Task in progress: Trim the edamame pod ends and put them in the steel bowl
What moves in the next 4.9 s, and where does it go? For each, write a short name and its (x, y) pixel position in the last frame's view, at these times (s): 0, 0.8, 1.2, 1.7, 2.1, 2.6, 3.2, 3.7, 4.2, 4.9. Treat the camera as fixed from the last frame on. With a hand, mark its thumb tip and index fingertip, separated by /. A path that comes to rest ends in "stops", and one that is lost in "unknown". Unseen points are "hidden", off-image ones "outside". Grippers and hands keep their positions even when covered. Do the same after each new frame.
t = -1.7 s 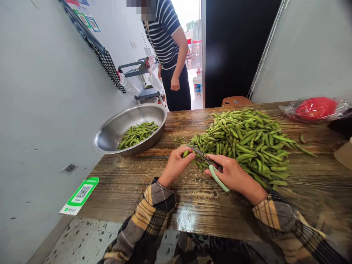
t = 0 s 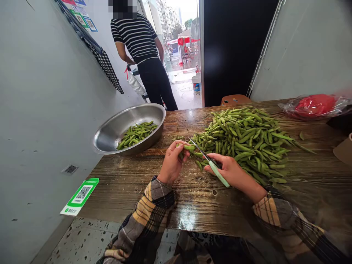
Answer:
scissors with mint green handle: (210, 162) (219, 151) (214, 160) (214, 160) (213, 160) (210, 163) (214, 159) (213, 161) (211, 163) (216, 154)
left hand: (185, 145)/(185, 146) (196, 152)/(196, 153) (193, 149)/(193, 151) (196, 151)/(195, 153) (198, 153)/(197, 154) (198, 155)/(196, 160) (185, 146)/(183, 145) (190, 148)/(189, 147) (187, 145)/(186, 147) (196, 155)/(195, 153)
right hand: (205, 166)/(204, 157) (213, 156)/(210, 147) (208, 167)/(206, 153) (208, 167)/(206, 152) (207, 167)/(206, 155) (206, 171)/(204, 161) (207, 166)/(205, 157) (206, 168)/(203, 158) (205, 169)/(203, 164) (210, 159)/(207, 154)

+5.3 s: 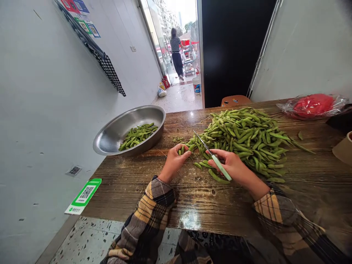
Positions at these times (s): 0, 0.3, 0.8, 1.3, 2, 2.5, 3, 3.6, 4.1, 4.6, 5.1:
scissors with mint green handle: (213, 155) (212, 160) (210, 161) (208, 163) (210, 161) (210, 161) (215, 153) (213, 157) (208, 160) stops
left hand: (192, 153)/(189, 153) (192, 150)/(188, 151) (196, 154)/(191, 153) (196, 154)/(194, 157) (186, 147)/(184, 148) (190, 148)/(190, 149) (190, 150)/(191, 150) (195, 156)/(193, 157) (195, 154)/(191, 155) (196, 155)/(193, 157) (188, 148)/(186, 149)
right hand: (207, 162)/(206, 153) (205, 168)/(206, 154) (205, 168)/(205, 154) (205, 171)/(203, 158) (205, 168)/(205, 154) (205, 167)/(204, 155) (209, 158)/(210, 149) (207, 163)/(208, 151) (205, 171)/(204, 154) stops

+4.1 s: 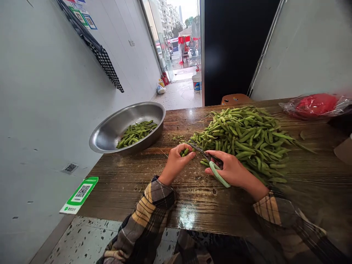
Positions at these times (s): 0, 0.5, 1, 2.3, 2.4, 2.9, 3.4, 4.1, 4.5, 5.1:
scissors with mint green handle: (210, 160) (210, 161) (210, 160) (211, 156) (214, 153) (228, 140) (226, 141) (227, 141) (225, 142) (225, 143)
left hand: (196, 153)/(192, 154) (197, 154)/(194, 156) (189, 147)/(186, 147) (187, 146)/(184, 148) (184, 142)/(180, 144) (153, 118)/(148, 109) (196, 142)/(198, 138) (197, 149)/(198, 149) (184, 146)/(186, 143) (187, 145)/(188, 144)
right hand: (206, 170)/(205, 153) (207, 169)/(204, 157) (207, 169)/(205, 153) (207, 161)/(208, 151) (209, 158)/(210, 148) (223, 146)/(219, 137) (221, 145)/(218, 138) (221, 147)/(218, 139) stops

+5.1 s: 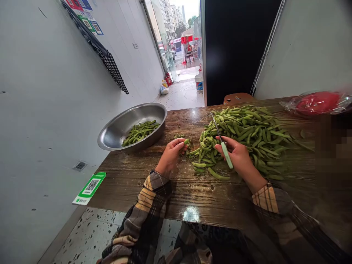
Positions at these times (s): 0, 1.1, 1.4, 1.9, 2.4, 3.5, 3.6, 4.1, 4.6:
scissors with mint green handle: (222, 142) (210, 154) (210, 154) (210, 156) (208, 157) (208, 158) (208, 158) (213, 153) (211, 155)
green edamame pod: (187, 142) (185, 143) (184, 142) (187, 145) (187, 147) (193, 151) (193, 151) (186, 145) (188, 147)
left hand: (186, 144)/(188, 143) (185, 145)/(186, 143) (184, 144)/(185, 143) (186, 145)/(187, 145) (190, 146)/(192, 149) (196, 153)/(196, 158) (196, 153)/(197, 157) (190, 148)/(191, 147) (187, 147)/(186, 144)
right hand: (216, 147)/(215, 138) (207, 162)/(207, 148) (207, 161)/(207, 148) (206, 164)/(205, 150) (204, 169)/(204, 151) (206, 167)/(205, 153) (206, 166)/(205, 154) (209, 158)/(208, 148) (207, 161)/(207, 150)

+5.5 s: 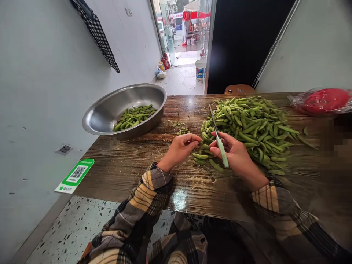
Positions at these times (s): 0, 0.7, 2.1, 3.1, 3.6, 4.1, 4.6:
scissors with mint green handle: (218, 138) (217, 140) (211, 148) (211, 149) (213, 148) (217, 144) (219, 142)
green edamame pod: hidden (206, 147) (198, 142) (195, 140) (193, 137) (180, 151) (180, 151)
left hand: (201, 143)/(202, 143) (209, 149)/(208, 149) (197, 139)/(196, 140) (198, 139)/(197, 140) (195, 138)/(195, 137) (183, 130)/(182, 127) (183, 145)/(182, 146)
right hand: (210, 149)/(211, 135) (208, 148)/(210, 136) (208, 156)/(205, 144) (207, 158)/(206, 142) (209, 154)/(207, 144) (211, 150)/(212, 140) (213, 149)/(213, 139)

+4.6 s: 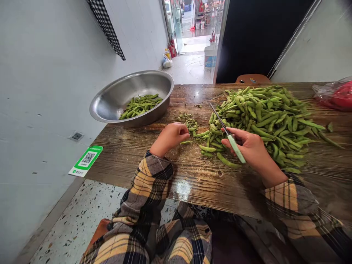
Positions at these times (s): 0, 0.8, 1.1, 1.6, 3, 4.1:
scissors with mint green handle: (228, 134) (222, 138) (219, 141) (218, 143) (219, 139) (223, 133)
green edamame pod: (186, 142) (192, 123) (195, 122) (199, 133) (199, 124) (200, 121)
left hand: (189, 136)/(188, 136) (199, 126)/(198, 123) (199, 127)/(201, 128) (207, 135)/(209, 138) (198, 125)/(196, 124) (197, 129)/(195, 129)
right hand: (222, 141)/(222, 130) (218, 146)/(218, 133) (215, 151)/(214, 135) (214, 152)/(213, 137) (216, 146)/(215, 133) (218, 143)/(220, 128)

